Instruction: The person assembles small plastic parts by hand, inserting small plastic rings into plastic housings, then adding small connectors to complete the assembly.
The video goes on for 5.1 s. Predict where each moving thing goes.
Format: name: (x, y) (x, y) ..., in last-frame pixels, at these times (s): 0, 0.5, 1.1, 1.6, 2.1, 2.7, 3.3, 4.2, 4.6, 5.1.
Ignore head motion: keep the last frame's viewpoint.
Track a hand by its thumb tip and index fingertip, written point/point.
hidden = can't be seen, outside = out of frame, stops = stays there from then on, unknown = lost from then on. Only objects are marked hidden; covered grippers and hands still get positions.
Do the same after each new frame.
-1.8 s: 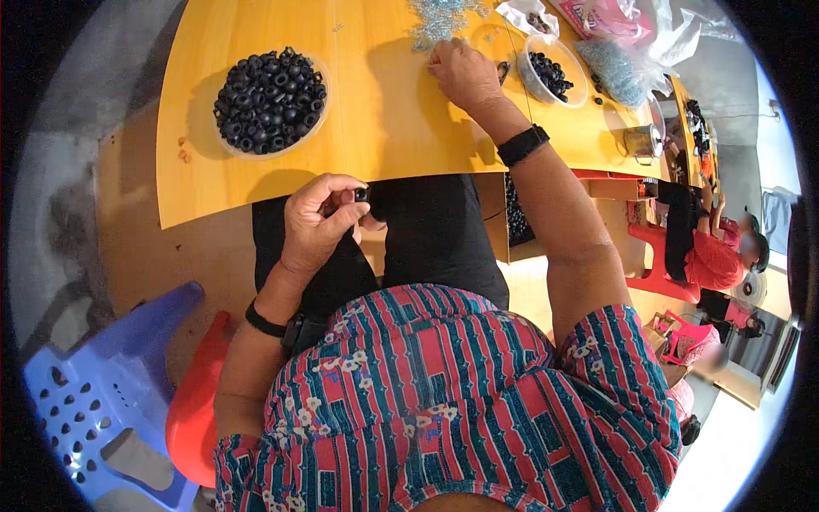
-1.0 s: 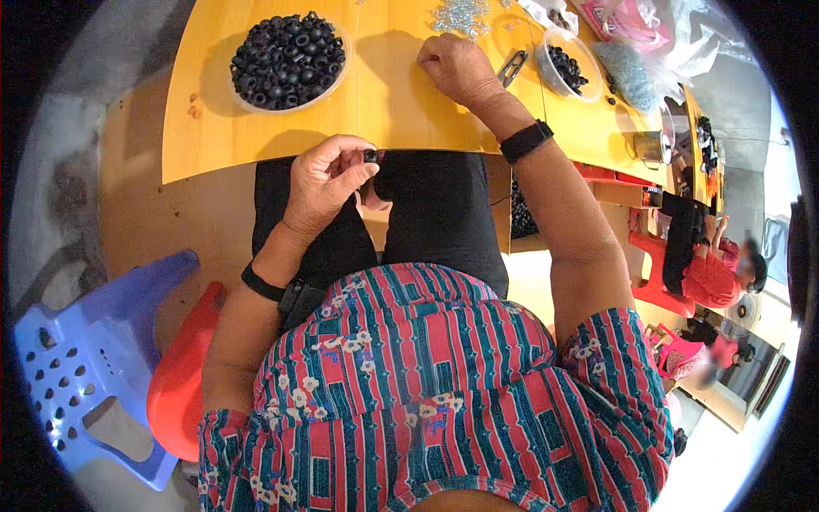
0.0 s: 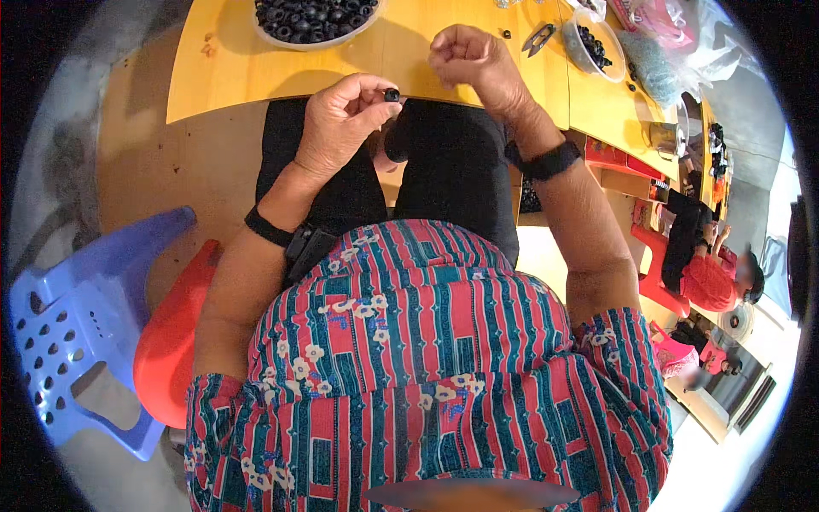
small black plastic connector: (507, 33) (507, 33) (507, 33) (507, 33) hidden hidden (436, 98) (417, 102) stops
right hand: (439, 65)/(434, 50) (412, 91)/(408, 75) (405, 83)/(400, 81) (404, 78)/(399, 100) (469, 47)/(479, 46) (501, 42)/(503, 32) (441, 95)/(431, 86) (427, 103)/(424, 85) (424, 107)/(425, 87) (421, 107)/(423, 89)

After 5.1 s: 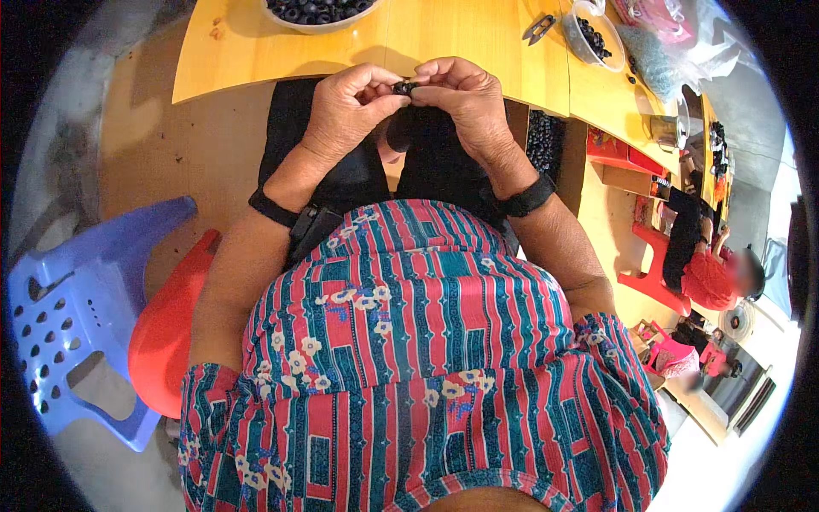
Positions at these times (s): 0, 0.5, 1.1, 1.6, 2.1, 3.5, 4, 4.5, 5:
black round plastic housing: (399, 88) (400, 87) (399, 84) (395, 70) (395, 69) (392, 76) stops
small black plastic connector: (412, 86) (413, 84) (411, 84) (409, 77) (407, 70) (398, 75) stops
left hand: (402, 101)/(396, 85) (401, 97)/(395, 83) (399, 95)/(398, 84) (391, 79)/(396, 68) (389, 74)/(395, 66) (384, 79)/(392, 70) (386, 78)/(393, 70) stops

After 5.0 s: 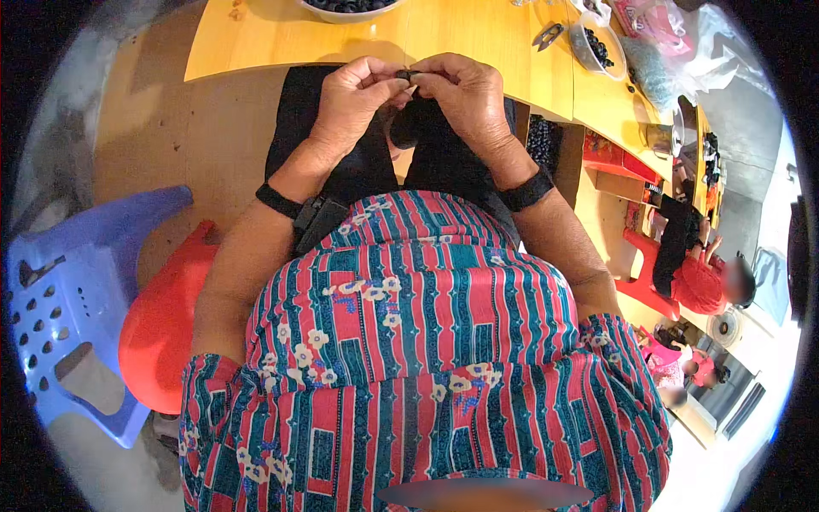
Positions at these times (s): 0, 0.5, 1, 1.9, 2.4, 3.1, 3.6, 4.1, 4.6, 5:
left hand: (400, 82)/(403, 74) (398, 83)/(402, 76) (395, 80)/(397, 71) (388, 80)/(398, 75) (392, 79)/(396, 71) (392, 81)/(393, 72) (388, 79)/(391, 72) stops
right hand: (419, 80)/(418, 72) (419, 81)/(415, 72) (415, 79)/(413, 72) (415, 80)/(412, 72) (412, 77)/(411, 69) (411, 78)/(405, 70) (414, 76)/(405, 71) (415, 76)/(408, 69) (412, 74)/(402, 69) (410, 73)/(400, 68)

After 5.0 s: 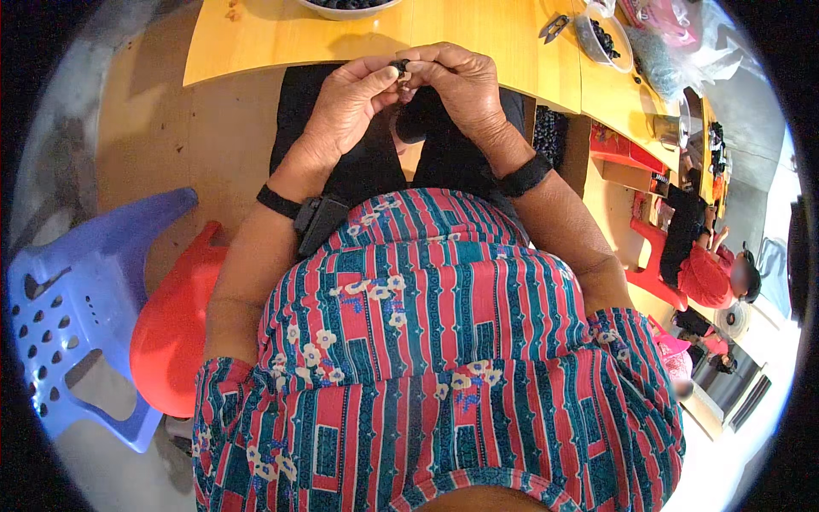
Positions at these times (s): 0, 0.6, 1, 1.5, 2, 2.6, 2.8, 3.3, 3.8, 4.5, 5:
black round plastic housing: (397, 67) (396, 68) (398, 71) (400, 72) (400, 72) (400, 67) (403, 64) (410, 48) (421, 51) stops
small black plastic connector: (404, 63) (403, 64) (404, 67) (406, 70) hidden hidden hidden hidden (429, 41) (435, 40) (436, 44)
left hand: (387, 70)/(398, 65) (387, 74)/(398, 65) (394, 78)/(400, 69) (397, 79)/(404, 68) (399, 80)/(403, 70) (401, 77)/(404, 60) (404, 74)/(404, 56) (410, 59)/(407, 44) (423, 61)/(417, 52) stops
right hand: (414, 66)/(404, 61) (412, 73)/(409, 60) (417, 75)/(407, 64) (414, 70)/(408, 67) (414, 67)/(407, 61) (415, 61)/(400, 49) (419, 61)/(401, 45) (428, 44)/(411, 35) (443, 41)/(423, 42) (448, 40)/(434, 38) (447, 46)/(434, 39)

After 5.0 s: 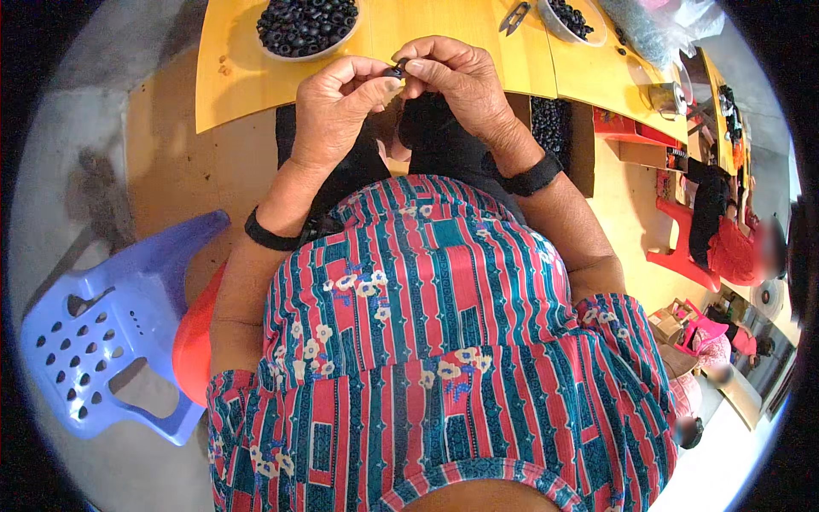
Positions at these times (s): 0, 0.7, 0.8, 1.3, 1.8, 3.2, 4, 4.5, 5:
left hand: (393, 81)/(391, 76) (390, 80)/(386, 76) (389, 80)/(384, 75) (385, 82)/(382, 76) (385, 77)/(385, 73) (384, 83)/(388, 78) (381, 78)/(377, 66) (384, 80)/(378, 64) (375, 86)/(379, 57)
right hand: (411, 65)/(399, 60) (402, 67)/(394, 59) (402, 67)/(395, 58) (396, 72)/(393, 65) (399, 69)/(398, 58) (403, 72)/(397, 67) (404, 58)/(385, 83) (395, 67)/(378, 79) (390, 85)/(387, 68)

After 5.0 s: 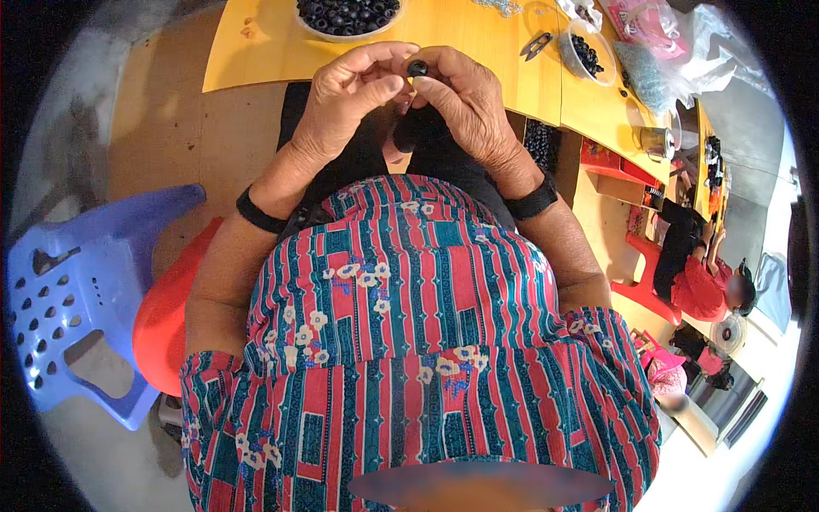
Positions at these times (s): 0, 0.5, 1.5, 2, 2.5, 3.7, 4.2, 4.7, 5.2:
black round plastic housing: (417, 69) (407, 83) (412, 71) (405, 67) (408, 68) (401, 53) (398, 54) (396, 61) (403, 67)
small black plastic connector: hidden hidden (422, 70) (415, 64) (416, 60) (414, 55) (413, 57) (413, 62) (417, 66)
left hand: (402, 80)/(411, 53) (397, 68)/(414, 63) (407, 80)/(406, 64) (403, 80)/(396, 70) (404, 78)/(401, 74) (399, 57)/(397, 50) (395, 60)/(396, 52) (390, 65)/(392, 58) (398, 69)/(398, 66)
right hand: (416, 83)/(414, 66) (406, 98)/(401, 68) (439, 63)/(413, 84) (426, 55)/(414, 60) (427, 52)/(409, 63) (428, 53)/(415, 66) (431, 53)/(410, 67) (431, 57)/(416, 59) (430, 62)/(418, 57)

